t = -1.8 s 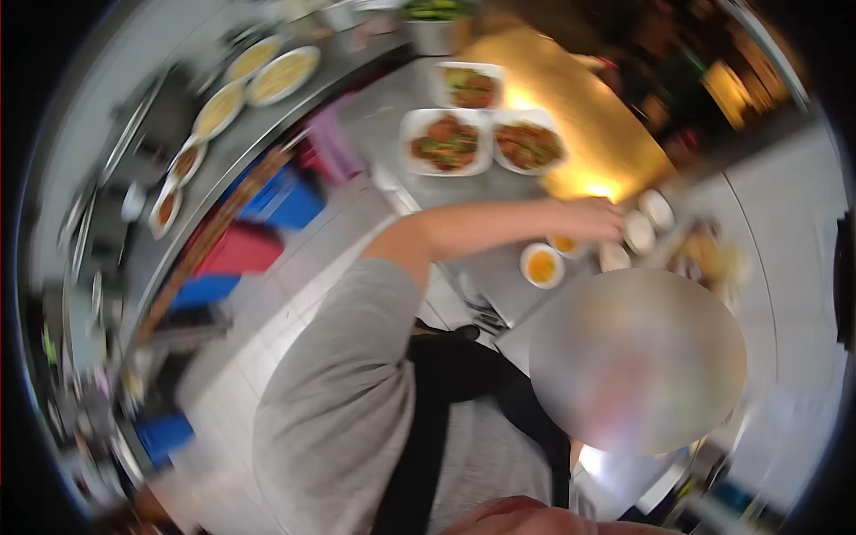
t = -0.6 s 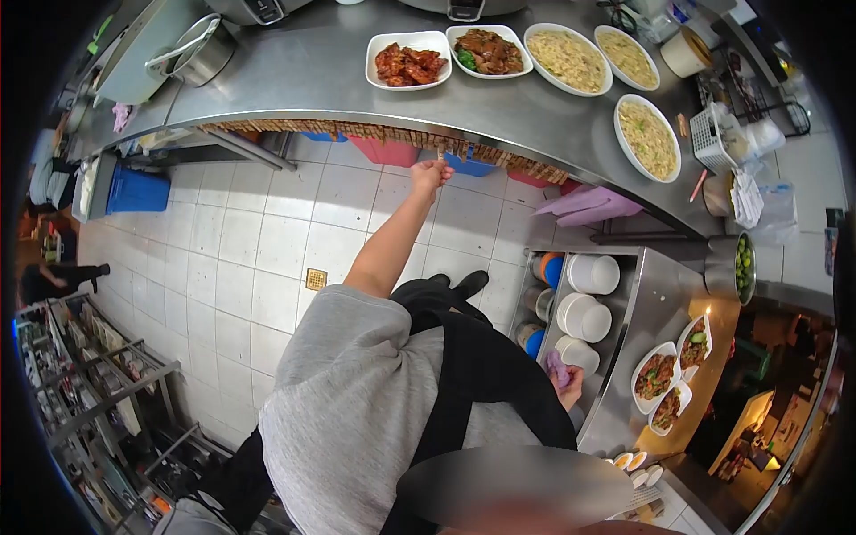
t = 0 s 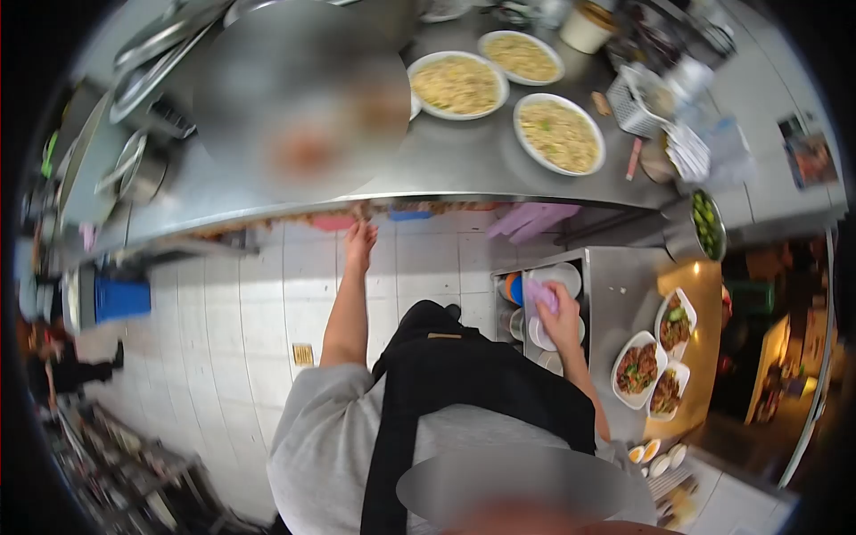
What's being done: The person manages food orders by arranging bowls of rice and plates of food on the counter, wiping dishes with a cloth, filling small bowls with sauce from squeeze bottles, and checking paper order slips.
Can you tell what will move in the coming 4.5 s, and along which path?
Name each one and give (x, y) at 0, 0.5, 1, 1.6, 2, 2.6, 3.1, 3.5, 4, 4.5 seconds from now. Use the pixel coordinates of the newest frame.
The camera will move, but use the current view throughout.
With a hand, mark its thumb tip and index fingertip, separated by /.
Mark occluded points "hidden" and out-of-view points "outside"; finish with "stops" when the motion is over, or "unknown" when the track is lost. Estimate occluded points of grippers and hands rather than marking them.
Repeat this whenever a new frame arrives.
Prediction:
purple cloth: (542, 297) (615, 167) stops
square dish of stir-fry with green garnish: (674, 322) (674, 322) (674, 322) (690, 301) stops
square dish of meat with scallions: (637, 369) (637, 369) (637, 369) (637, 369) (639, 401) (675, 413) (684, 406) stops
left hand: (364, 220)/(368, 221) (448, 250)/(450, 250) (621, 273)/(624, 272) (671, 301)/(668, 290) (629, 297)/(645, 293) (475, 238)/(484, 240) (426, 235)/(420, 237) (606, 208)/(614, 221) (655, 291)/(685, 259) (559, 217)/(569, 191)
right hand: (543, 298)/(551, 286) (596, 170)/(606, 158) (654, 405)/(671, 413) (662, 395)/(666, 391) (622, 433)/(635, 425) (651, 432)/(650, 438) (648, 429)/(643, 433) (615, 243)/(645, 227) (655, 249)/(637, 230) unknown

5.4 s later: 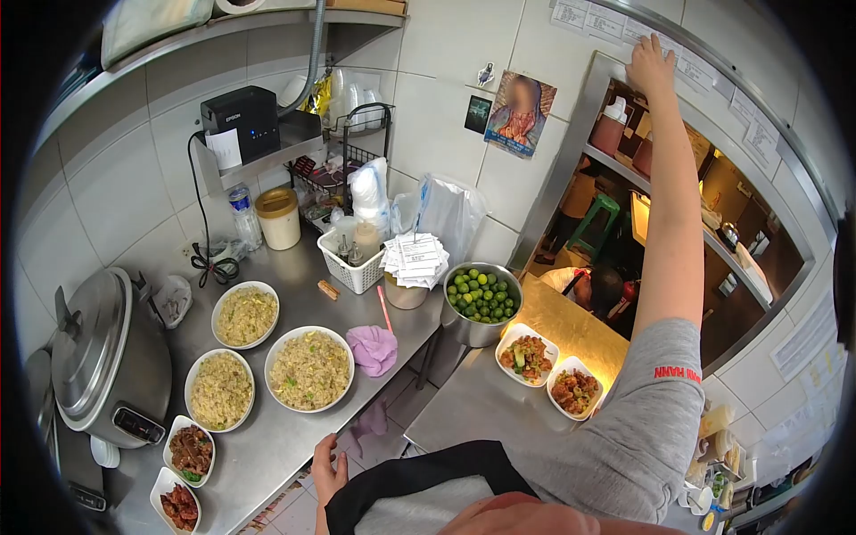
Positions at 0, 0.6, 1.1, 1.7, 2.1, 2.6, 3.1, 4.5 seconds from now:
white paper order slip: hidden (608, 33) (608, 39) (450, 392) (429, 219) hidden hidden hidden
white paper order slip: hidden hidden hidden hidden hidden (671, 56) (633, 34) (414, 485)
left hand: (342, 456)/(334, 436) (350, 452)/(343, 432) (346, 457)/(340, 437) (438, 395)/(442, 384) (420, 212)/(417, 205) (415, 230)/(405, 203) (360, 234)/(354, 201) (410, 505)/(410, 476)
right hand: (638, 62)/(642, 48) (591, 86)/(599, 63) (582, 66)/(593, 54) (490, 438)/(482, 420) (557, 402)/(555, 384) (670, 84)/(669, 62) (632, 40)/(631, 37) (424, 479)/(418, 475)

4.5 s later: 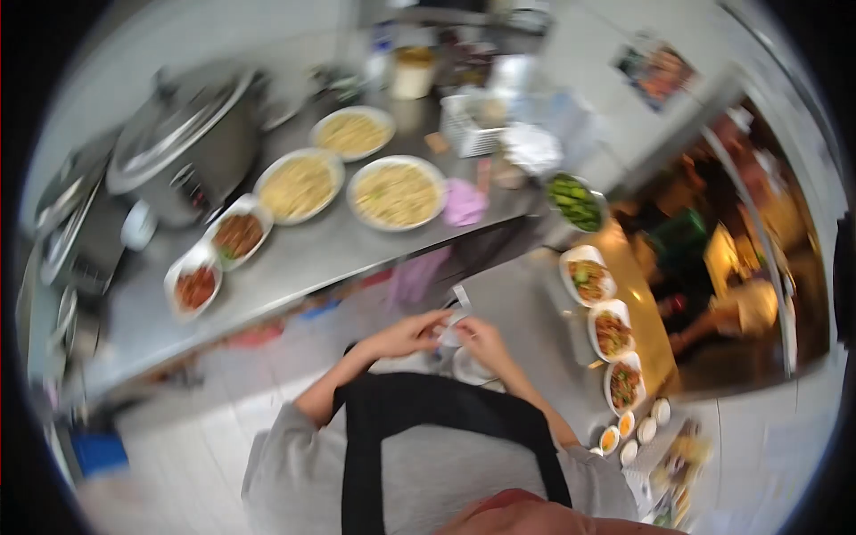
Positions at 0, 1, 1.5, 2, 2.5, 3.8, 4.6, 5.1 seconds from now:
square dish of beef and broccoli: (238, 233) (237, 236) (335, 259) (528, 352) (537, 357) (565, 411) stops
square dish of red glazed meat: (194, 285) (194, 285) (194, 285) (194, 285) (194, 285) (543, 349) (544, 357) (544, 357)
white bowl of fried rice: (397, 194) (397, 194) (397, 194) (397, 194) (397, 194) (397, 194) (397, 193) (432, 222)
left hand: (438, 345)/(451, 317) (237, 264)/(239, 262) (304, 288)/(311, 272) (496, 345)/(503, 343) (264, 277)/(265, 278) (515, 331)/(511, 325) (386, 223)/(376, 213) (396, 245)/(401, 228)
right hand: (459, 331)/(455, 325) (313, 235)/(322, 224) (373, 300)/(378, 277) (523, 390)/(543, 383) (533, 392)/(545, 386) (564, 445)/(572, 433) stops

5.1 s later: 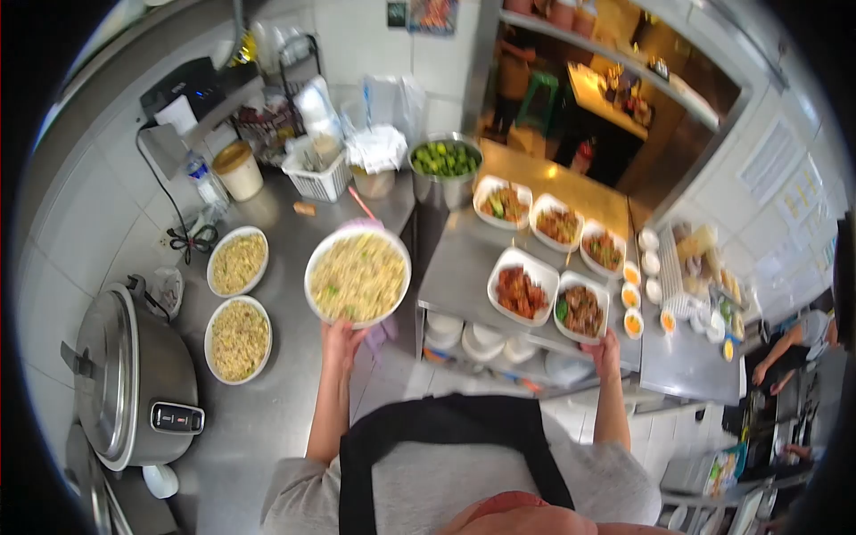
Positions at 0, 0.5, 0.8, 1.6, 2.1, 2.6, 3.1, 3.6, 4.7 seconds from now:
square dish of beef and broccoli: (580, 309) (590, 312) stops
white bowl of fried rice: (357, 276) (457, 265) (464, 263) (461, 262) (461, 262) (461, 262) (447, 261) (305, 286) (294, 282)
white bowl of fried rice: (238, 261) (238, 261) (238, 261) (238, 261) (238, 261) (243, 258) (243, 250) (262, 245) (463, 274)
left hand: (349, 317)/(339, 300) (434, 290)/(432, 274) (442, 288)/(436, 270) (356, 256)/(360, 255) (260, 259)/(267, 256) (258, 267)/(259, 265) (253, 268)/(258, 265) (250, 284)/(263, 281) (432, 320)/(432, 314)
right hand: (603, 333)/(597, 322) (609, 335)/(606, 327) (613, 336)/(610, 327) (618, 337)/(607, 334) (620, 336)/(610, 333) (473, 312)/(470, 304) (458, 294)/(455, 284) (329, 298)/(331, 292) (479, 314)/(463, 324)

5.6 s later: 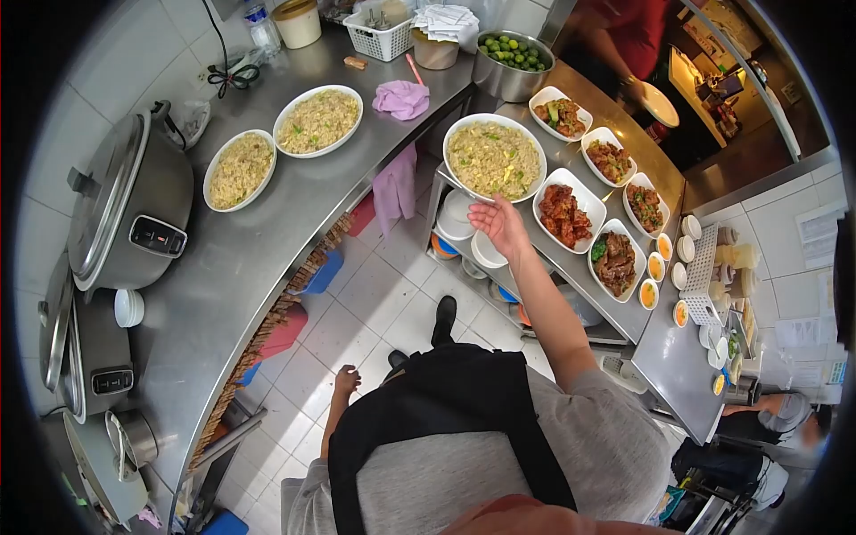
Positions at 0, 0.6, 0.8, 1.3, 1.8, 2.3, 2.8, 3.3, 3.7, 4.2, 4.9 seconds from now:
white bowl of fried rice: (318, 120) (318, 120) (317, 120) (302, 70) (379, 91) (485, 160) (493, 157) (497, 154) hidden hidden (492, 143)
white bowl of fried rice: (494, 158) (457, 155) (421, 155) (334, 134) (317, 114) stops
left hand: (357, 371)/(355, 363) (309, 152)/(313, 152) (311, 145)/(314, 142) (283, 98)/(293, 96) (342, 119)/(354, 113) (448, 174)/(449, 158) (406, 203)/(410, 205) (254, 389)/(258, 386) (207, 455)/(207, 451) (203, 459)/(200, 453) (212, 470)/(211, 463)
right hand: (498, 193)/(480, 201) (478, 198)/(462, 198) (449, 191)/(434, 199) (360, 153)/(352, 166) (411, 133)/(405, 141) (510, 195)/(508, 194) (510, 196)/(502, 194) (516, 190)/(494, 194) unknown

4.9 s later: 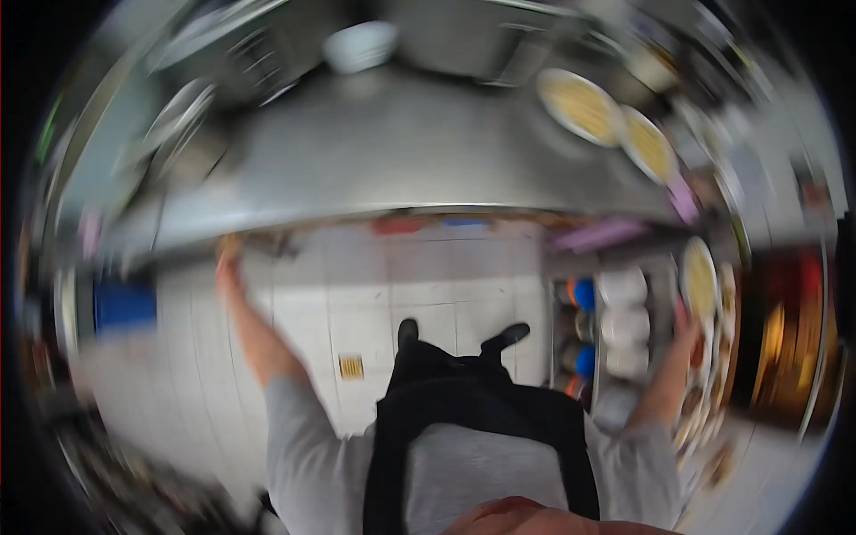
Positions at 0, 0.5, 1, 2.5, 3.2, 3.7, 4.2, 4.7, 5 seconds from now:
wooden clothespin: (229, 246) (672, 267) (713, 283) stops
wooden clothespin: hidden hidden hidden hidden hidden (503, 221) (673, 144) (662, 122) (656, 111)
left hand: (227, 258)/(231, 250) (671, 262)/(670, 259) (724, 283)/(726, 285) (675, 266)/(694, 254) (518, 224)/(508, 216) (500, 232)/(495, 230) (669, 143)/(667, 141) (655, 107)/(645, 91) (637, 162)/(629, 164)
right hand: (696, 306)/(689, 300) (689, 310)/(682, 304) (692, 311)/(686, 309) (692, 251)/(675, 239) (639, 353)/(628, 350) (640, 344)/(632, 341) (645, 299)/(638, 294) (647, 274)/(642, 267) (675, 248)/(668, 241)

